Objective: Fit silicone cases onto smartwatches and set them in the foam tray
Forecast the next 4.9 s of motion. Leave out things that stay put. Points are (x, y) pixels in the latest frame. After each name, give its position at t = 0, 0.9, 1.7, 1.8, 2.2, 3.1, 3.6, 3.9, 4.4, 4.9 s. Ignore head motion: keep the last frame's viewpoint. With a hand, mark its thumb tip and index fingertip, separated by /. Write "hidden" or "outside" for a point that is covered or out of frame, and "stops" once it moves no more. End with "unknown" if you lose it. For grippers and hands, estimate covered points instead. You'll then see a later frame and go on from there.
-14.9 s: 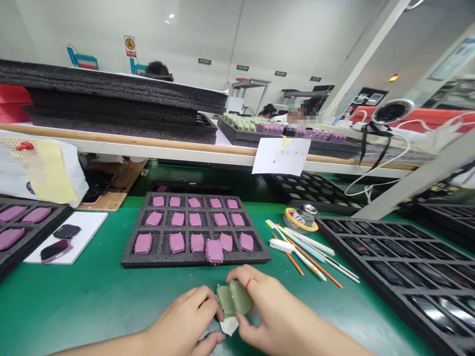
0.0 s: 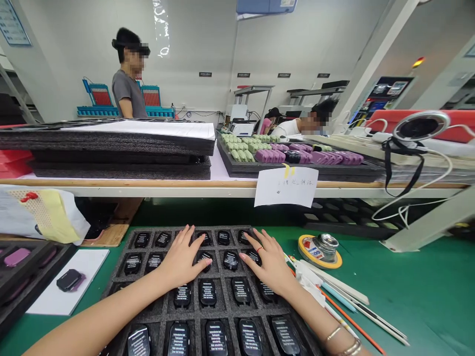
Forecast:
left hand: (210, 259)/(204, 235) (158, 264)/(156, 243) (144, 262)/(142, 242) (144, 261)/(142, 241) (134, 281)/(136, 256) (144, 292)/(147, 263) (187, 295)/(187, 262) (192, 291)/(185, 257) (238, 296)/(233, 258) (237, 309)/(231, 269)
right hand: (241, 253)/(244, 235) (181, 262)/(182, 239) (169, 279)/(173, 249) (163, 279)/(167, 249) (154, 294)/(154, 265) (210, 290)/(203, 262) (222, 288)/(220, 259) (252, 283)/(250, 255) (260, 282)/(256, 256) (280, 321)/(270, 282)

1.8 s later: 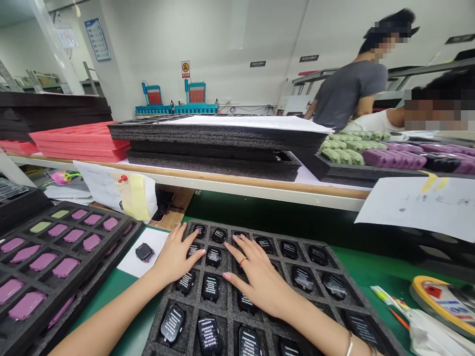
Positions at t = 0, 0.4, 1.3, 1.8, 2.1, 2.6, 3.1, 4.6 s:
left hand: (202, 249)/(198, 230) (195, 265)/(194, 242) (207, 280)/(208, 252) (252, 297)/(247, 263) (258, 296)/(246, 256) (319, 322)/(308, 274) (321, 337)/(307, 286) (340, 330)/(316, 273)
right hand: (225, 273)/(225, 243) (215, 284)/(212, 255) (278, 301)/(267, 268) (296, 304)/(289, 270) (338, 312)/(331, 277) (353, 316)/(343, 281) outside/(374, 322) outside/(373, 327)

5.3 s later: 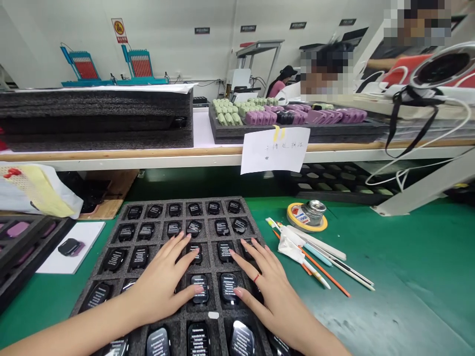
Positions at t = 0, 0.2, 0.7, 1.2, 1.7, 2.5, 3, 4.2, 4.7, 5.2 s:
white wiping cloth: (291, 244) (291, 244) (291, 244) (291, 244) (291, 244) (291, 244) (291, 244) (291, 244) (290, 240) (308, 240)
left hand: (198, 286)/(199, 250) (195, 291)/(197, 254) (188, 310)/(192, 265) (193, 354)/(202, 297) (191, 355)/(200, 297) outside outside/(199, 346) unknown
right hand: (238, 284)/(230, 251) (234, 280)/(227, 250) (243, 318)/(232, 278) (241, 334)/(229, 291) (274, 327)/(264, 290) outside/(242, 354) outside/(291, 355) (323, 276)/(317, 270) (298, 248)/(301, 241) (306, 237)/(309, 236)

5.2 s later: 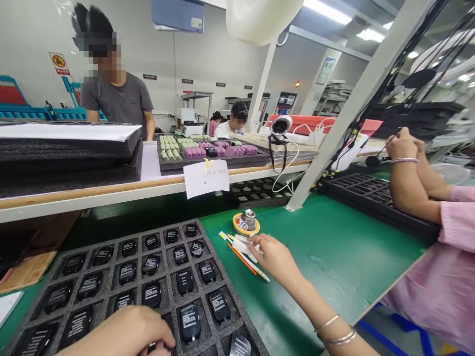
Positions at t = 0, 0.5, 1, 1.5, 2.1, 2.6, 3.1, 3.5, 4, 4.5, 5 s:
orange stick tool: (242, 259) (234, 263) (205, 203) (211, 207) (207, 208) (204, 209) (202, 210) (191, 219) (189, 222) (202, 217) (199, 235)
left hand: (169, 345)/(178, 348) (196, 238)/(198, 231) (188, 231)/(192, 223) (192, 232)/(197, 230) (192, 236)/(191, 223) (193, 234)/(190, 224) (180, 240)/(178, 237) (176, 244)/(175, 237) (176, 246)/(172, 228) (188, 261)/(187, 254) (178, 267)/(182, 255)
right hand: (249, 245)/(251, 243) (215, 238)/(216, 231) (186, 201)/(183, 208) (197, 207)/(196, 207) (193, 212)/(193, 212) (190, 216)/(190, 215) (188, 213)/(187, 213) (179, 220)/(177, 221) (179, 224)/(177, 225) (188, 218)/(186, 218) (188, 236)/(188, 242)

